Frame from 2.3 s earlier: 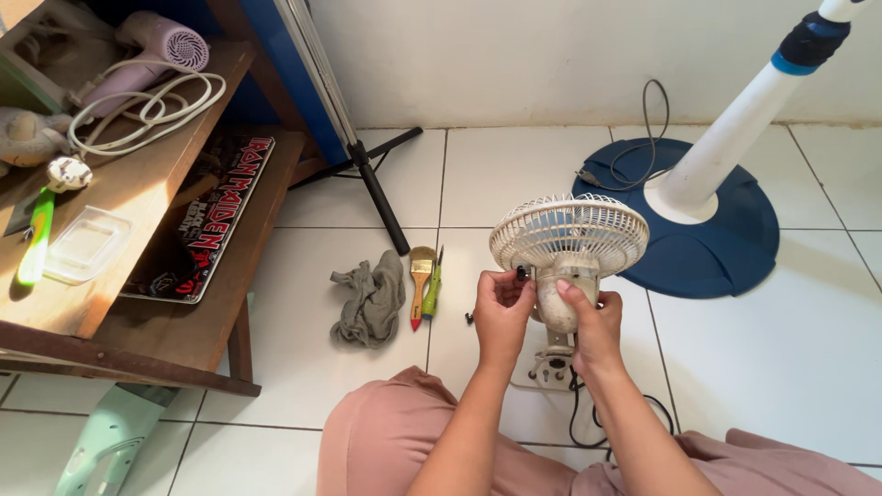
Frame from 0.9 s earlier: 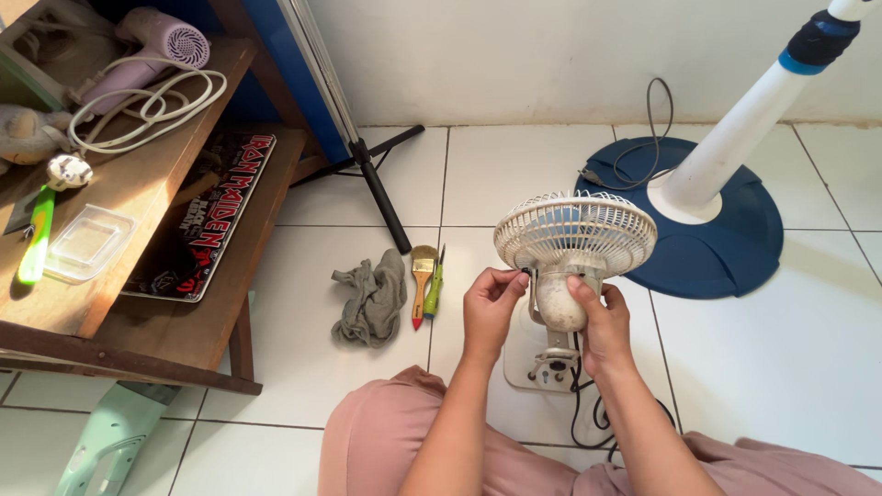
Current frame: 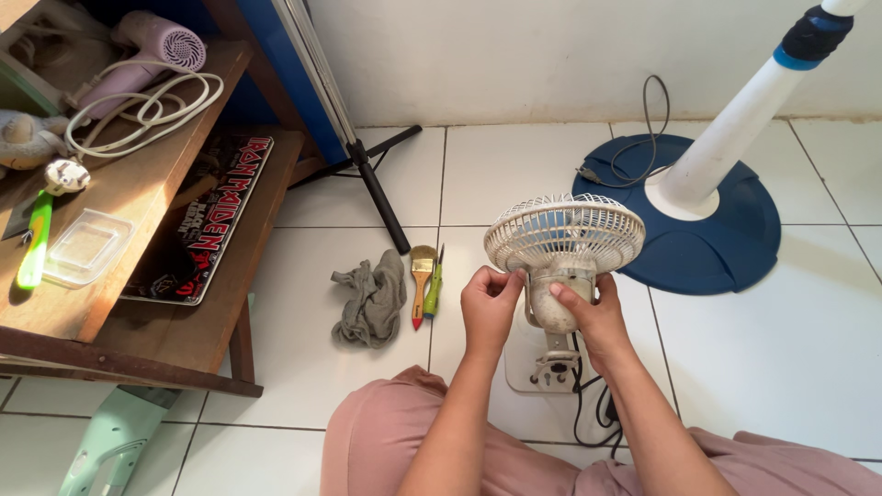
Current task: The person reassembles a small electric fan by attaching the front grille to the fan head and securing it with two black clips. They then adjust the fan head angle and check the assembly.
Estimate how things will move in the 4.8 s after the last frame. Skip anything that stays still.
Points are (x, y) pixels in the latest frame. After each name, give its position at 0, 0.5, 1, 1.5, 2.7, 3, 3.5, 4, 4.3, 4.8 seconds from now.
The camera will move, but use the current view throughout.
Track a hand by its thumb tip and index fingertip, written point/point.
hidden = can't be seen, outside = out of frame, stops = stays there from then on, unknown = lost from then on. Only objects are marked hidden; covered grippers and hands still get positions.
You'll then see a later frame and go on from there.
left hand: (521, 274)/(512, 289) (522, 278)/(517, 269) (517, 275)/(515, 280) stops
right hand: (555, 287)/(579, 269) (561, 285)/(580, 277) (560, 289)/(576, 275) (568, 287)/(576, 279) (589, 284)/(581, 265) (577, 286)/(584, 261) (562, 289)/(585, 260) stops

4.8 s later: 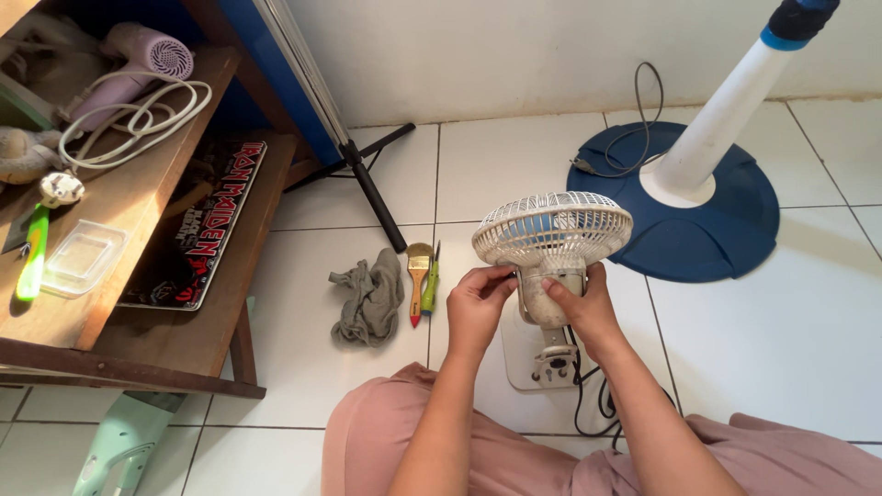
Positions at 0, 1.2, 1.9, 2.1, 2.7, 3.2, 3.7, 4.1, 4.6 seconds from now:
small white electric fan: (553, 267) (553, 267) (555, 271) (551, 273) (537, 271) (542, 275) (516, 268) stops
black screw knob: (513, 274) (511, 277) (495, 277) stops
black screw knob: hidden hidden hidden hidden hidden (549, 300) (534, 306) (564, 284) (558, 276)
left hand: (514, 280)/(510, 270) (512, 282)/(511, 267) (472, 319)/(472, 311) (473, 299)/(467, 297) (545, 294)/(543, 285) (539, 300)/(522, 287) (521, 277)/(504, 283) (510, 275)/(496, 279) (503, 276)/(501, 276)
right hand: (547, 280)/(572, 260) (546, 280)/(572, 271) (554, 284)/(575, 278) (554, 288)/(572, 279) (553, 306)/(562, 278) (551, 308)/(548, 295) (538, 314)/(534, 303) (568, 291)/(567, 287) (557, 285)/(563, 279)

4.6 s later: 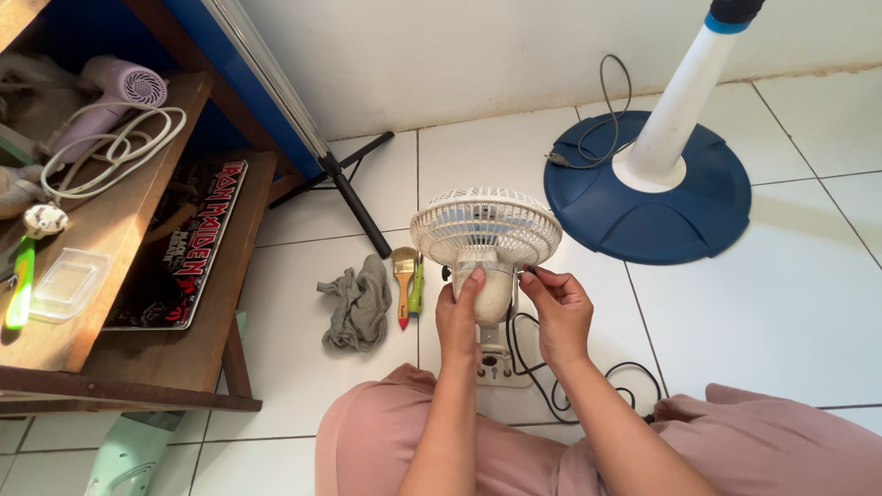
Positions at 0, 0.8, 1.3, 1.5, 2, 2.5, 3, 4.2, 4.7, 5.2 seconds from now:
left hand: (475, 274)/(475, 275) (477, 274)/(475, 272) (477, 274)/(475, 273) (475, 272)/(473, 272) (482, 273)/(473, 270) (482, 275)/(472, 275) (479, 274)/(471, 274) (483, 275)/(468, 270) (485, 275)/(469, 272) (477, 273)/(463, 261)

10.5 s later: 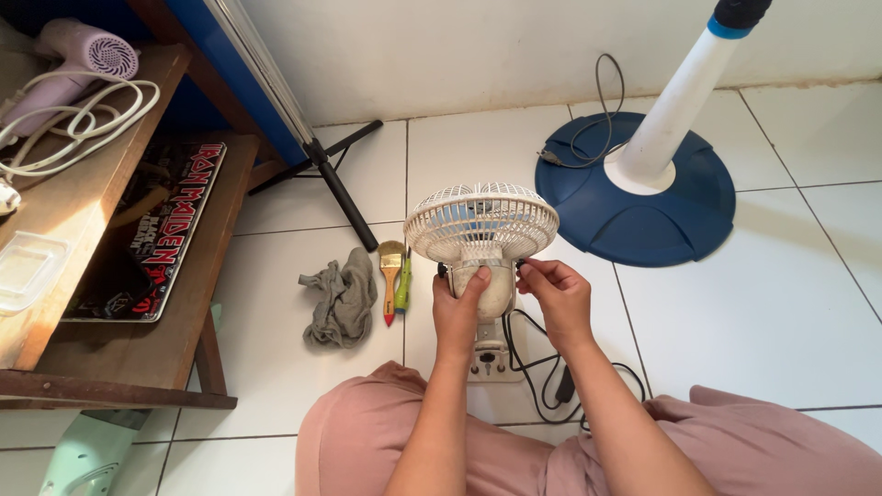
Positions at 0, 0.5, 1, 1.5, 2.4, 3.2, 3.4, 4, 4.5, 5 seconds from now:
left hand: (483, 271)/(464, 265) (482, 271)/(463, 267) (485, 272)/(461, 272) (445, 274)/(445, 265) (449, 273)/(447, 259) (452, 275)/(449, 268) (452, 274)/(445, 263) (449, 268)/(447, 280) (450, 285)/(449, 271) (449, 281)/(448, 266)
right hand: (529, 269)/(525, 266) (523, 273)/(525, 262) (520, 264)/(521, 274) (500, 279)/(524, 260) (503, 281)/(527, 261) (502, 282)/(526, 263) stops

